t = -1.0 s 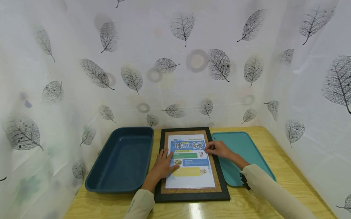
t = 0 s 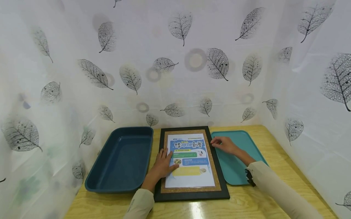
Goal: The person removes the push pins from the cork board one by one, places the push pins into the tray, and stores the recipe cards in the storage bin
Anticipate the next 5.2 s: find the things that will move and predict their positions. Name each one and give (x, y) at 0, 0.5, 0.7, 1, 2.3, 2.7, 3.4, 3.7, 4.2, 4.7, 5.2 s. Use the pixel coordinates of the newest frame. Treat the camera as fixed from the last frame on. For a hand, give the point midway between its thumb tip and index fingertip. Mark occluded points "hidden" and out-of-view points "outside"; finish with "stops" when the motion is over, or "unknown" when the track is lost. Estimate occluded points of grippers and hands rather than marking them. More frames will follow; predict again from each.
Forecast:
small push pin: (211, 144) (216, 145) (216, 146) (218, 147) (218, 146) hidden hidden hidden hidden hidden hidden
right hand: (212, 145) (216, 146) (217, 147) (218, 148) (217, 147) (215, 147) (208, 149) stops

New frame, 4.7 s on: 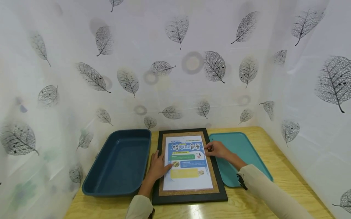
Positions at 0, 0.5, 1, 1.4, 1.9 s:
stack of colorful recipe cards: (186, 161) (186, 161) (186, 160) (181, 152) (154, 145)
left hand: (167, 159) (166, 158) (165, 154) (157, 147) (130, 142)

